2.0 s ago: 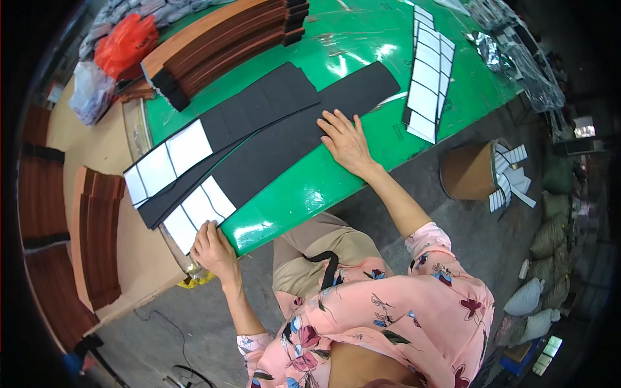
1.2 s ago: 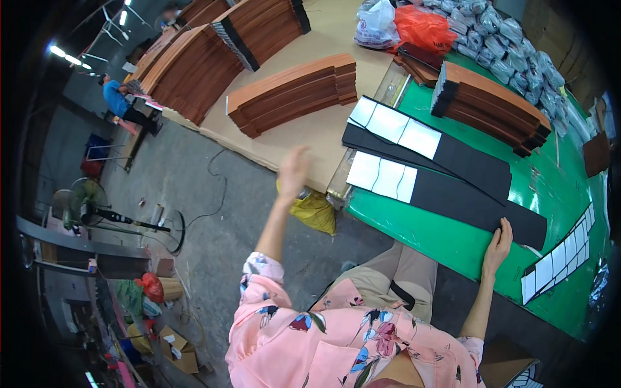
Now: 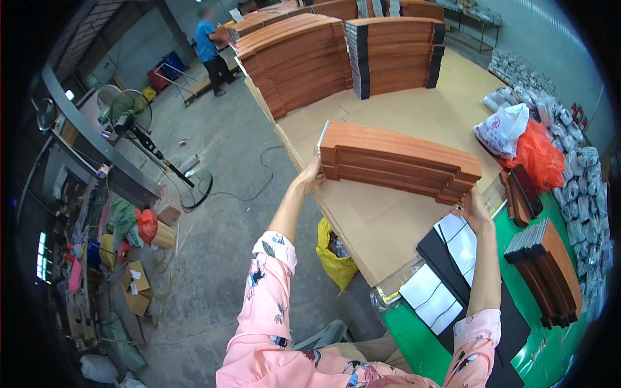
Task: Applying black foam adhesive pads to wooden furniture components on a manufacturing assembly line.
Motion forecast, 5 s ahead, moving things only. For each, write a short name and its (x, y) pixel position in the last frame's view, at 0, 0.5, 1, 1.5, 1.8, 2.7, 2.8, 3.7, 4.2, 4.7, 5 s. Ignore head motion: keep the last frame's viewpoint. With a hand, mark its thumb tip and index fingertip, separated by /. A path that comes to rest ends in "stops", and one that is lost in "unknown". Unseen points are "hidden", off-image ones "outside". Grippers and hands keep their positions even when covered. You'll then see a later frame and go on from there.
stack of wooden panels: (398, 163) (385, 177) (365, 196) (319, 269) (381, 342) (461, 374) (461, 373) (454, 385) (459, 380) stops
left hand: (315, 147)/(328, 156) (303, 175)/(314, 179) (279, 203)/(300, 204) (233, 265)/(257, 262) (288, 296)/(308, 291) (425, 334)/(419, 328) (426, 335)/(418, 331) (422, 342)/(422, 335) (422, 344)/(420, 340) (422, 342)/(422, 334) (421, 339)/(421, 333)
right hand: (473, 179)/(455, 183) (461, 179)/(444, 183) (453, 189)/(437, 190) (432, 273)/(412, 267) (466, 373)/(455, 358) outside outside unknown

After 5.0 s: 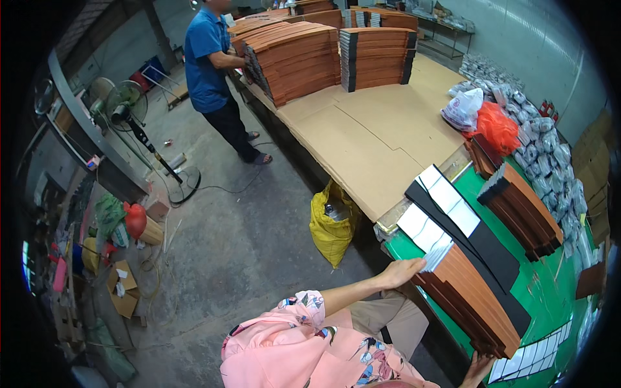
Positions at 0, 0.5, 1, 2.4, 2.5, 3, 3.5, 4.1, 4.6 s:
stack of wooden panels: (469, 301) (463, 301) (455, 307) (442, 300) (447, 294) (469, 288) (463, 280) stops
curved wooden panel: hidden hidden hidden hidden hidden hidden (484, 286) (483, 279) (470, 272)
left hand: (425, 262)/(422, 265) (417, 259)/(418, 263) (411, 253)/(410, 264) (399, 239)/(399, 245) (402, 239)/(400, 241) (410, 232)/(413, 222) (429, 232)/(424, 225) (432, 233)/(429, 218) (426, 202)/(430, 197)
right hand: (500, 352)/(494, 344) (490, 356)/(488, 348) (488, 353)/(485, 346) (484, 355)/(479, 350) (488, 345)/(482, 339) (508, 343)/(510, 333) (519, 344)/(517, 340) (522, 339)/(512, 342) (559, 314)/(556, 310)

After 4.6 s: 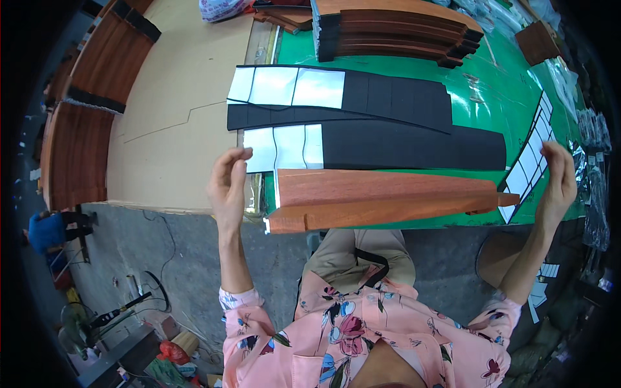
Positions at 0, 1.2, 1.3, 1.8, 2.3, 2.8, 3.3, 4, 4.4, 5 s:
small black foam pad: hidden hidden hidden (320, 152) (324, 142) (281, 115) (268, 153) (246, 146) (253, 122) (306, 67)
small black foam pad: hidden hidden hidden (325, 162) (329, 146) (285, 130) (278, 163) (324, 151) (312, 160) (309, 156)
left hand: (240, 166)/(240, 150) (305, 162)/(308, 145) (304, 163)/(307, 144) (306, 159)/(309, 145) (309, 163)/(320, 155) (270, 122)/(273, 110) (259, 149)/(263, 141) (237, 158)/(239, 147) (253, 148)/(248, 126) (312, 111)/(302, 75)
right hand: (555, 154)/(545, 143) (342, 161)/(323, 161) (340, 161)/(320, 163) (344, 160)/(317, 157) (341, 166)/(319, 149) (292, 119)/(286, 118) (289, 146)/(284, 119) (327, 146)/(320, 141) (316, 155)/(304, 153) (367, 109)/(343, 105)

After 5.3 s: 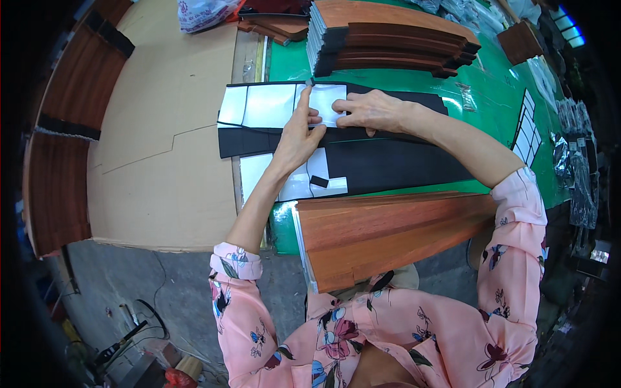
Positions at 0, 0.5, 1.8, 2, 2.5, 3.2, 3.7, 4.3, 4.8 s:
curved wooden panel: (393, 252) (393, 252) (393, 252) (393, 252) (393, 252) (393, 252) (440, 229) (447, 232) (447, 232)
small black foam pad: (310, 83) (301, 79) (267, 81) (231, 72) (329, 295) (447, 248) (522, 169) (517, 180) (517, 179)
long black foam pad: (353, 107) (348, 107) (388, 90) (417, 146) (394, 327) (464, 292) (516, 210) (503, 207) (502, 207)
left hand: (323, 129)/(308, 88) (319, 122)/(300, 86) (296, 118)/(269, 88) (277, 166)/(223, 96) (385, 325)/(311, 291) (445, 297)/(441, 257) (492, 221)/(530, 192) (491, 213)/(535, 192) unknown
right hand: (366, 128)/(340, 125) (370, 130)/(347, 120) (399, 83)/(395, 57) (434, 162)/(438, 80) (421, 330)/(419, 350) (462, 287)/(468, 282) (520, 218)/(526, 209) (507, 212)/(512, 204) unknown

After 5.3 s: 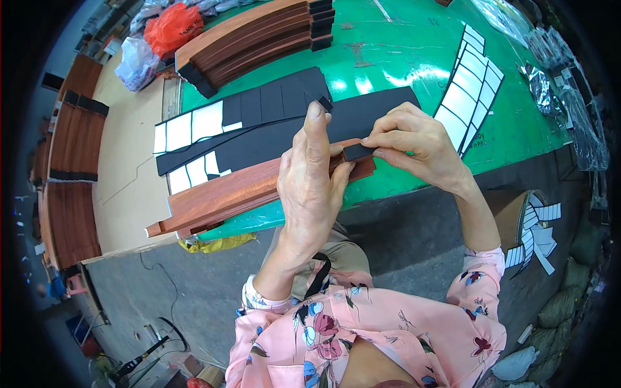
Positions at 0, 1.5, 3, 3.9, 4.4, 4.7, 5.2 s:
curved wooden panel: (262, 193) (264, 189) (261, 186) (191, 223) (191, 223) (186, 228) (195, 218)
small black foam pad: (324, 104) (318, 91) (320, 86) (200, 234) (167, 237) (167, 227) (166, 226)
left hand: (341, 160)/(307, 104) (342, 162)/(311, 101) (345, 156)/(317, 99) (217, 291)/(195, 243) (169, 228)/(141, 204) (170, 233)/(135, 208) (177, 231)/(148, 199)
right hand: (379, 154)/(371, 143) (383, 159)/(377, 133) (380, 153)/(373, 140) (213, 250)/(195, 227) (175, 242)/(159, 230) (175, 235)/(164, 222) (175, 231)/(163, 219)

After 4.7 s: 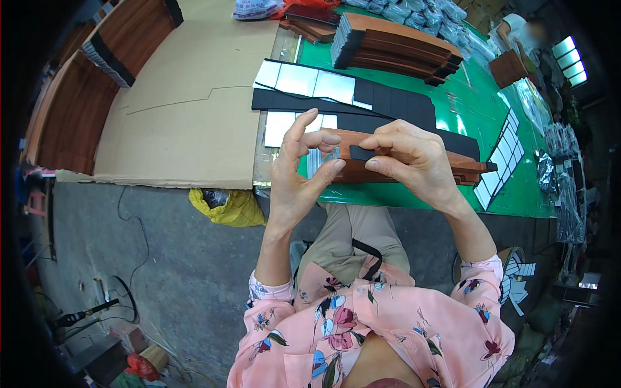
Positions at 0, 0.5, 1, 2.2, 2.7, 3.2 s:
curved wooden panel: (398, 163) (394, 159) (393, 158) (422, 159) (423, 133) (407, 32)
left hand: (342, 163)/(312, 111) (341, 166)/(315, 115) (342, 165)/(314, 114) (308, 160)/(306, 136) (303, 111)/(304, 110) (341, 18)/(337, 14)
right hand: (370, 165)/(367, 146) (365, 162)/(360, 143) (363, 161)/(358, 143) (491, 144)/(491, 129) (504, 147)/(496, 141) (470, 51)/(468, 46)

